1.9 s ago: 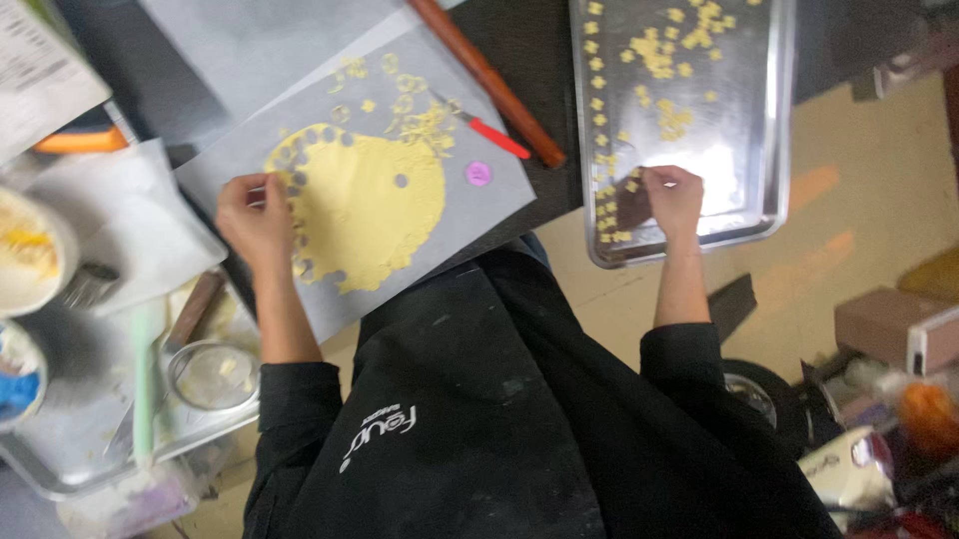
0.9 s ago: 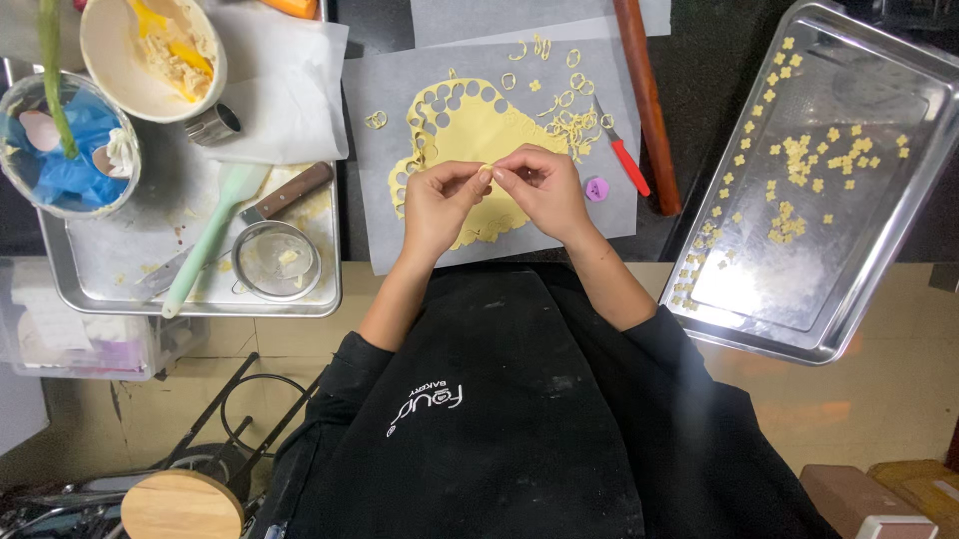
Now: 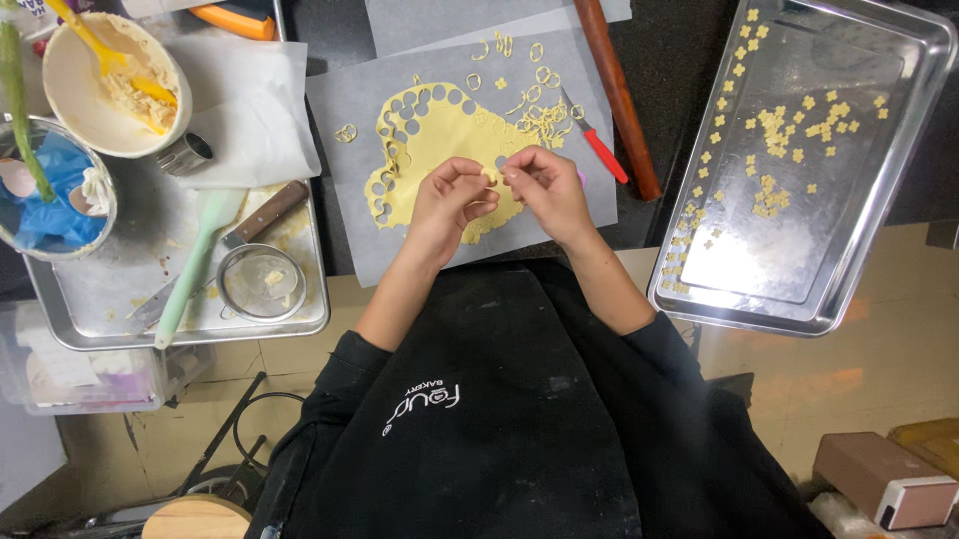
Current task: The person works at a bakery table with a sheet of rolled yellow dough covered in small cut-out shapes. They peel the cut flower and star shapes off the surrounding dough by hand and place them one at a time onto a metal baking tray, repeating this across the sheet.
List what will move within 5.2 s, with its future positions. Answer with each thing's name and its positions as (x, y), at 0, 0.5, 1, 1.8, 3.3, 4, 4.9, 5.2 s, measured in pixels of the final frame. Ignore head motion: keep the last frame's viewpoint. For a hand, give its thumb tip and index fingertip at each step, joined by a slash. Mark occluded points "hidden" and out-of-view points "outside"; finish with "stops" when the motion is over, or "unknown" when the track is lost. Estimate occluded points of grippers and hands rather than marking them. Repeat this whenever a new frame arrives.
small yellow dough flower: (491, 178) (483, 163) (497, 159) (711, 208) hidden hidden hidden hidden
small yellow dough flower: hidden hidden hidden hidden (411, 155) (473, 159) (479, 162) (477, 168)
left hand: (480, 177)/(482, 170) (478, 167)/(477, 163) (488, 166)/(496, 168) (385, 177)/(385, 156) (409, 161)/(413, 160) (461, 161)/(467, 163) (468, 166)/(474, 163) (461, 167)/(469, 169)
right hand: (509, 173)/(507, 171) (536, 172)/(532, 177) (556, 135)/(557, 134) (715, 212)/(714, 213) (417, 156)/(418, 154) (484, 159)/(483, 161) (486, 163)/(486, 161) (485, 167)/(486, 166)

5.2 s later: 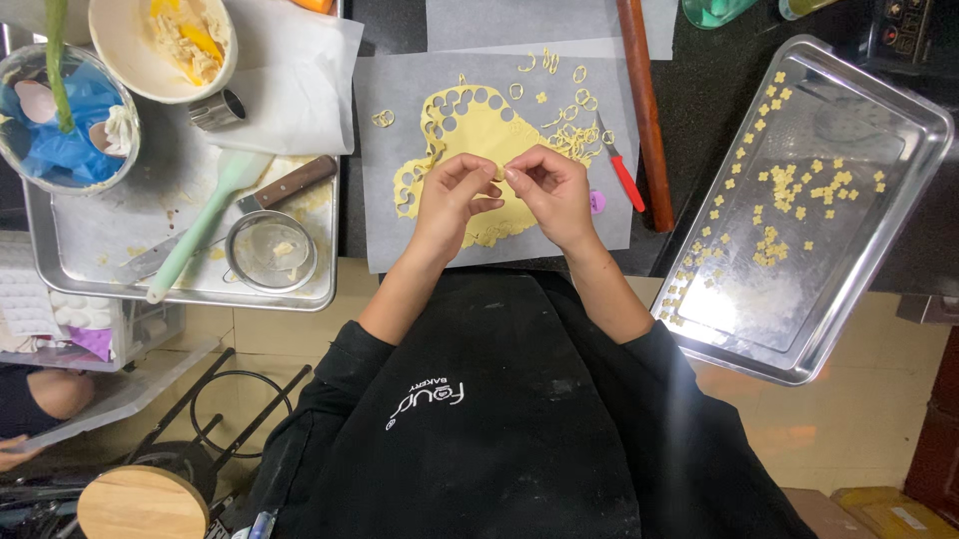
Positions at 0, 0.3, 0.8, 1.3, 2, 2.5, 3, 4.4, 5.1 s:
small yellow dough flower: (501, 174) (498, 173) (503, 180) (504, 180) (529, 168) (719, 195) (712, 198) hidden hidden
left hand: (486, 170)/(493, 174) (483, 168)/(488, 175) (498, 180)/(497, 181) (487, 177)/(494, 180) (498, 199)/(497, 202) (428, 198)/(422, 196) (413, 190)/(413, 180) (492, 146)/(508, 118) (509, 126)/(509, 124)
right hand: (509, 174)/(510, 173) (507, 175)/(508, 175) (508, 185)/(512, 183) (511, 180)/(513, 178) (541, 166)/(538, 168) (723, 184)/(720, 188) (731, 196)/(730, 202) (513, 148)/(519, 144) (517, 150)/(522, 135)

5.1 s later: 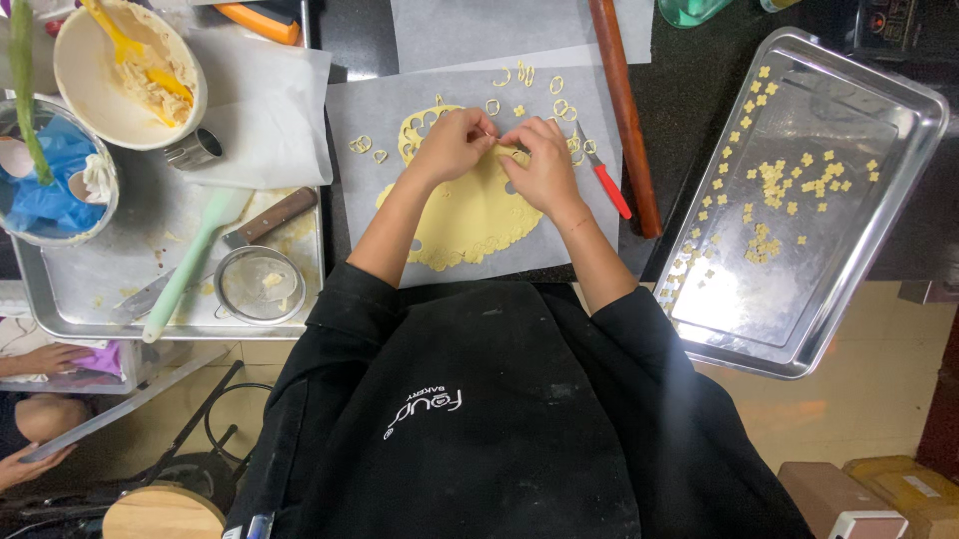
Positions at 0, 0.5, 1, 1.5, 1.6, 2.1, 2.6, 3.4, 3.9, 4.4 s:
small yellow dough flower: (499, 145) (496, 147) (494, 146) (513, 140) (517, 140) (526, 146) (542, 161) (529, 160) (532, 160) (537, 158)
left hand: (492, 136)/(492, 134) (485, 133)/(499, 113) (485, 131)/(494, 119) (512, 154)/(512, 127) (517, 152)/(518, 124) (518, 140)/(521, 141) (529, 173)/(531, 158) (526, 166)/(527, 141) (527, 171)/(529, 143) (527, 161)/(527, 126)
right hand: (503, 159)/(506, 145) (492, 159)/(496, 148) (498, 143)/(503, 141) (519, 133)/(518, 130) (526, 131)/(522, 134) (544, 152)/(542, 154) (565, 147)/(562, 148) (542, 164)/(539, 161) stops

